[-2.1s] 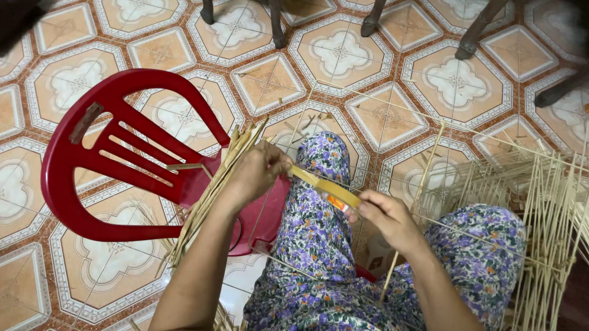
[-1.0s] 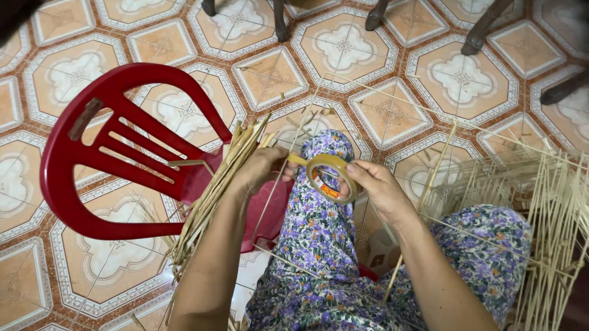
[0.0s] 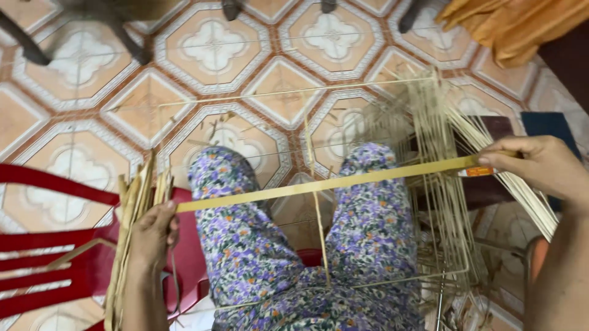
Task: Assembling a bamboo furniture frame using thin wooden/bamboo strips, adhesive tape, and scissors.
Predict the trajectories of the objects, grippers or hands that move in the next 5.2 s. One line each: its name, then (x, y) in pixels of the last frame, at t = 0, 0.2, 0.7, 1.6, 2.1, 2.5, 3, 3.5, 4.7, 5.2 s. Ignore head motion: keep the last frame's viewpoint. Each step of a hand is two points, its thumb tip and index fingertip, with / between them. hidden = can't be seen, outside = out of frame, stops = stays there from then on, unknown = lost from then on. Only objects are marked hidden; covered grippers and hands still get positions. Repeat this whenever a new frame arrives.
yellow adhesive tape roll: (480, 165) (485, 166) (466, 171) (474, 173) (472, 169) (468, 175) (470, 179) (587, 178) hidden hidden
thin rectangular frame with crossbar: (315, 188) (313, 190) (314, 189) (318, 189) (312, 188) (313, 193) (307, 194) (297, 115) (373, 217) (382, 223)
left hand: (170, 205)/(174, 218) (169, 206)/(174, 217) (167, 206)/(176, 215) (304, 197)/(300, 195) (336, 194)/(348, 174) (368, 186)/(370, 174) (441, 179)/(439, 175) (559, 187)/(534, 175) (398, 298)/(378, 276) (390, 312)/(360, 295)
right hand: (484, 163)/(478, 160) (484, 158)/(484, 156) (457, 166)/(461, 167) (405, 184)/(402, 170) (405, 184)/(405, 171) (465, 170)/(466, 160) (468, 180)/(468, 172) outside unknown

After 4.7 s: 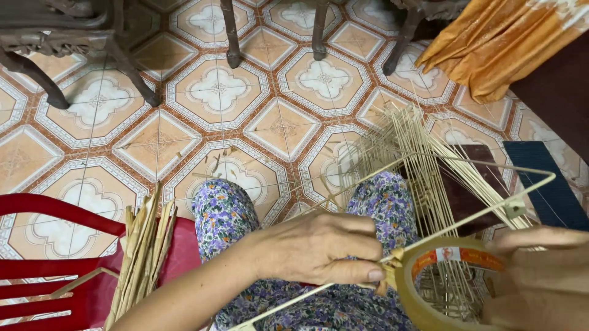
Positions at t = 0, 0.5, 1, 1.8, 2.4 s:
yellow adhesive tape roll: hidden hidden (585, 163) (513, 148) hidden
thin rectangular frame with crossbar: (354, 216) (361, 219) (362, 211) (353, 201) (319, 203)
left hand: (375, 280)/(361, 268) (368, 292)/(345, 281) (359, 290)/(334, 282) (344, 260)/(371, 230) (398, 134)/(403, 144)

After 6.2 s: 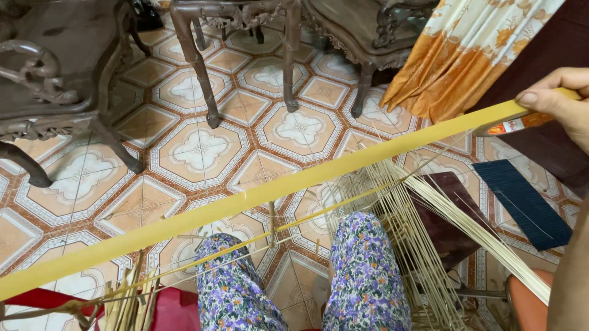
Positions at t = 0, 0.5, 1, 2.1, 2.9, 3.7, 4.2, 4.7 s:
yellow adhesive tape roll: (525, 116) (498, 124) (458, 144) (339, 192) (302, 202) (255, 211) (217, 213) (212, 230)
thin rectangular frame with crossbar: hidden hidden (271, 230) (259, 226) (259, 234) (279, 237) (263, 232) (260, 241)
right hand: (522, 98)/(520, 106) (492, 107)/(493, 111) (485, 145)/(468, 143) (354, 182)/(351, 183) (314, 199)/(309, 197) (257, 222)/(262, 214) (220, 224)/(220, 215) (212, 237)/(218, 230)

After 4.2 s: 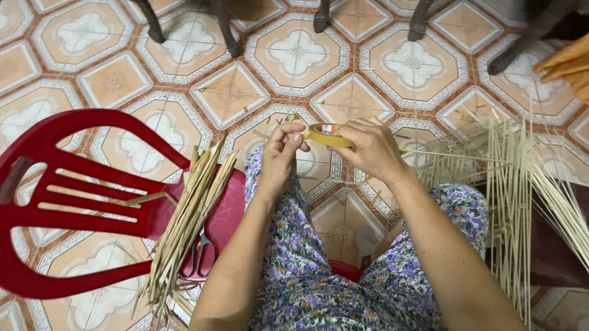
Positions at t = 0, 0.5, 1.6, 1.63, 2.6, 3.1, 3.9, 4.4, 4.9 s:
yellow adhesive tape roll: (329, 136) (313, 151) (306, 162) (309, 160) (508, 212) (515, 215) (516, 219) (496, 220) (485, 218)
thin rectangular frame with crossbar: (368, 175) (358, 181) (353, 192) (354, 193) (375, 198) (378, 199) (377, 198) (374, 199) (369, 193)
left hand: (298, 137)/(302, 131) (236, 196)/(229, 179) (273, 156)/(279, 161) (273, 156)/(279, 161) (273, 161)/(274, 163) (273, 163)/(275, 165) (271, 166)/(272, 166) (274, 165)/(276, 158) (389, 189)/(398, 181)
right hand: (328, 149)/(331, 139) (311, 158)/(318, 154) (305, 172)/(314, 166) (307, 169)/(315, 164) (497, 210)/(507, 214) (497, 209)/(507, 213) (501, 214)/(513, 219) (485, 213)/(496, 218) (475, 215)/(490, 220)

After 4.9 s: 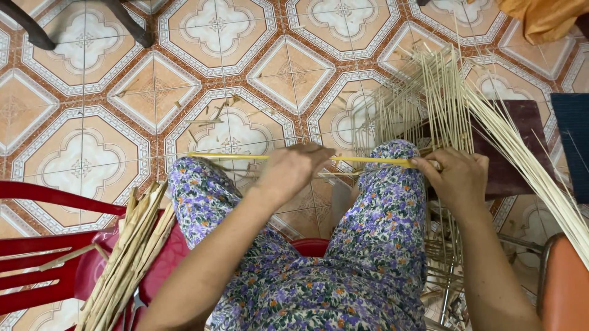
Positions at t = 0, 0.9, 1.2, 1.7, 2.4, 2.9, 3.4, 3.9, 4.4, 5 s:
yellow adhesive tape roll: (421, 165) (367, 126) (305, 103) outside (212, 120) (223, 139) (288, 139) (418, 118) (407, 123) (403, 125)
thin rectangular frame with crossbar: (308, 170) (256, 153) (226, 141) (240, 155) (282, 151) (284, 157) (287, 159) (297, 155) (295, 156) (292, 157)
left hand: (323, 162)/(330, 152) (315, 132)/(309, 136) (174, 128)/(181, 139) outside (167, 129)/(176, 138) (191, 149)/(195, 151) (187, 154)/(189, 159) stops
right hand: (412, 164)/(426, 165) (411, 122)/(383, 122) (390, 79)/(314, 110) outside/(24, 161) (224, 135)/(217, 134) (236, 145)/(233, 144) (292, 125)/(294, 135) (410, 117)/(412, 118) (399, 116)/(402, 118) (393, 115)/(399, 118)

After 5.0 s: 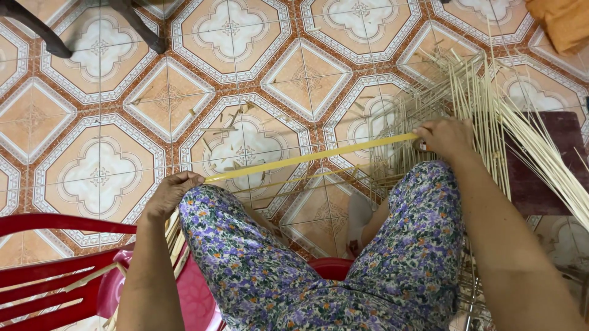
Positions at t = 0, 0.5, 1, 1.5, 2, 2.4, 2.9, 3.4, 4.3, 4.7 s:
yellow adhesive tape roll: (426, 141) (425, 138) (424, 143) (418, 144) (417, 148) (417, 147) (441, 136) (435, 210) (278, 191) (303, 197)
thin rectangular frame with crossbar: (308, 177) (307, 179) (307, 178) (306, 175) (307, 178) (307, 175) (305, 162) (317, 182) (327, 195) (332, 199)
left hand: (201, 179)/(204, 181) (201, 180)/(203, 182) (201, 180)/(203, 182) (214, 175)/(209, 171) (279, 171)/(269, 168) (357, 155)/(361, 149) (347, 153)/(338, 159) (301, 193)/(301, 196) (244, 191)/(250, 189) (245, 194)/(249, 188)
right hand: (415, 131)/(422, 133) (415, 129)/(419, 132) (412, 134)/(416, 132) (406, 135)/(410, 131) (406, 136)/(409, 134) (406, 139)/(410, 136) (444, 137)/(445, 135) (503, 225)/(409, 186) (292, 172)/(269, 164) (324, 184)/(313, 189)

